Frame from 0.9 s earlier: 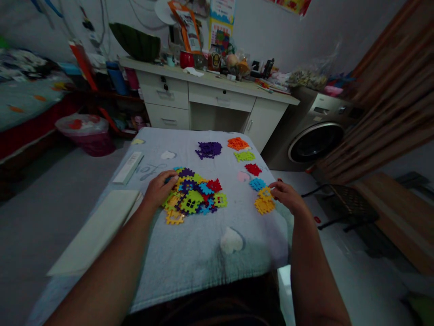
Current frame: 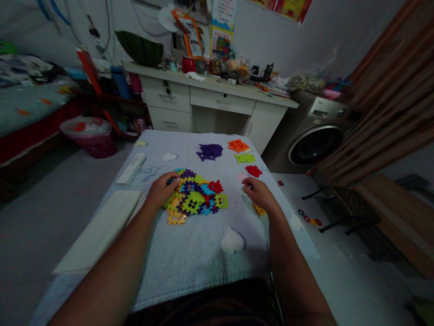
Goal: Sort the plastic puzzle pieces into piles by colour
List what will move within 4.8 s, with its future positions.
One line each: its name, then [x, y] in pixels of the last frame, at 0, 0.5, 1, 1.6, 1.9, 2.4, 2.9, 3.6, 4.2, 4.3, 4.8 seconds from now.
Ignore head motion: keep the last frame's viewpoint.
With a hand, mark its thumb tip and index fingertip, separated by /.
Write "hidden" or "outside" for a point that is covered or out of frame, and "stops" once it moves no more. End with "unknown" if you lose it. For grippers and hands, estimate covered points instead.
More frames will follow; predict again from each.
red puzzle piece: [215, 187] [216, 186] [239, 173] [247, 171] [249, 170] [249, 170] [249, 170] hidden hidden hidden hidden
red triangular puzzle piece: hidden hidden [218, 186] [218, 186] [218, 186] [219, 185] [222, 182] [254, 169] [253, 171] [253, 171] hidden
light blue puzzle piece: [207, 189] [207, 189] [207, 189] [207, 189] [207, 189] [207, 189] [212, 184] [233, 169] stops
right hand: [245, 189]/[242, 185] [217, 193]/[214, 189] [245, 170]/[242, 172] [251, 169]/[249, 170] [224, 184]/[221, 178] [221, 190]/[217, 183] [225, 179]/[221, 180] [257, 166]/[254, 167] [259, 167]/[256, 166] [257, 165]/[255, 163] [235, 171]/[230, 171]

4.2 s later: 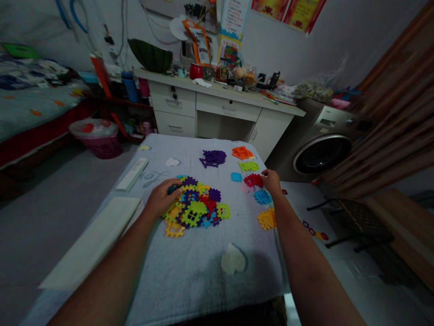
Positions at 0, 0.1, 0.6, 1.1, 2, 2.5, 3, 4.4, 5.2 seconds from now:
light blue puzzle piece: [236, 177] [236, 177] [234, 177] [247, 181] [263, 196] stops
purple puzzle piece: [215, 195] [215, 195] [215, 195] [215, 195] [215, 195] [214, 194] [215, 187] [219, 166] [216, 157]
right hand: [264, 177]/[261, 175] [262, 175]/[259, 172] [239, 181]/[233, 180] [250, 178]/[246, 177] [273, 189]/[271, 189] [214, 200]/[212, 192] [219, 187]/[216, 192] [222, 168]/[225, 166] [219, 155]/[222, 153]

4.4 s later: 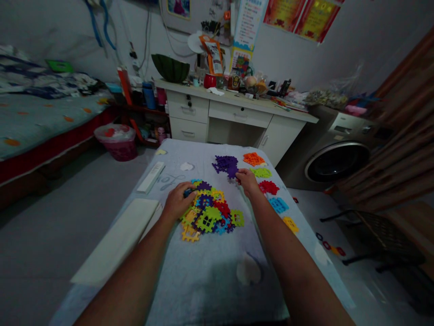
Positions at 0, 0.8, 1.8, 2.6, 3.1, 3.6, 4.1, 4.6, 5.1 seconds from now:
purple puzzle piece: [233, 172] [229, 163] [229, 164] hidden hidden hidden hidden hidden hidden
yellow puzzle piece: [217, 195] [217, 195] [219, 192] [277, 207] [288, 224] stops
right hand: [235, 173]/[238, 172] [232, 161]/[235, 159] [224, 195]/[223, 191] [281, 209]/[279, 206] [299, 225]/[297, 223] [300, 227]/[298, 226] [302, 227]/[299, 225] [266, 218]/[263, 214] [230, 213]/[228, 206]

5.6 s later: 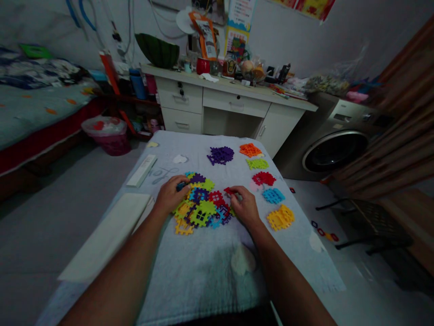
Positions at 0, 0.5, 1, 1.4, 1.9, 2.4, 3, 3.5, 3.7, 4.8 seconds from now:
red triangular puzzle piece: [229, 192] [233, 191] [233, 191] [233, 188] [256, 180] [274, 176] [269, 179] [269, 179] [269, 179] hidden
red square window puzzle piece: [216, 197] [216, 197] [216, 197] [216, 197] [216, 197] [216, 197] [216, 197] [216, 196] [216, 196] [274, 170]
right hand: [233, 196]/[228, 192] [241, 188]/[236, 188] [241, 187]/[238, 185] [241, 188]/[240, 185] [260, 180]/[258, 178] [278, 177]/[278, 175] [271, 173]/[269, 171] [219, 198]/[217, 192] [220, 198]/[218, 193] [278, 171]/[278, 168]

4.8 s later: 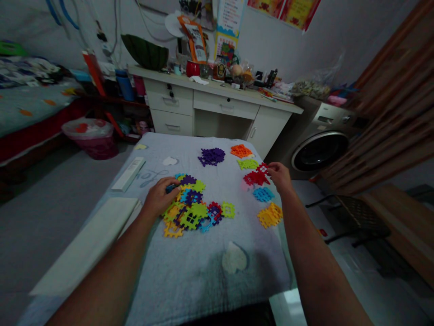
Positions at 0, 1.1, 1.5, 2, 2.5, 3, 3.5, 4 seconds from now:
red square window puzzle piece: [263, 169] [256, 177] [256, 177] [256, 177] [256, 177] hidden hidden hidden
lime green square puzzle piece: [228, 210] [228, 210] [228, 210] [228, 210] [228, 209] [230, 214] [237, 184] [240, 164]
right hand: [267, 170]/[267, 167] [267, 182]/[261, 178] [261, 181]/[255, 176] [266, 190]/[266, 184] [229, 217]/[225, 202] [234, 209]/[231, 204] [241, 182]/[241, 180] [243, 160]/[239, 159]

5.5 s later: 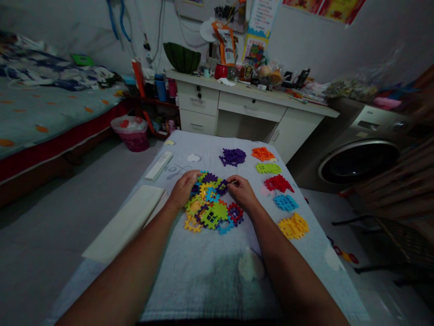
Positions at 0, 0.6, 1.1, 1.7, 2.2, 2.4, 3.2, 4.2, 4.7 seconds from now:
purple open-frame puzzle piece: [222, 187] [237, 167] [231, 159] hidden hidden hidden hidden hidden hidden
purple puzzle piece: [210, 177] [210, 177] [210, 177] [211, 177] [222, 170] [229, 162] [232, 158] hidden hidden
lime green puzzle piece: [221, 184] [221, 184] [221, 184] [221, 184] [221, 184] [221, 184] [221, 184] [231, 176] [262, 165]
left hand: [195, 175]/[202, 176] [198, 176]/[202, 176] [201, 178]/[205, 178] [201, 178]/[205, 178] [203, 180]/[206, 180] stops
right hand: [227, 186]/[226, 184] [239, 165]/[239, 163] [234, 164]/[230, 158] [216, 180]/[217, 178] [225, 170]/[230, 168] [233, 165]/[238, 164] [237, 165]/[239, 158] [235, 175]/[235, 171] [267, 168]/[266, 162]

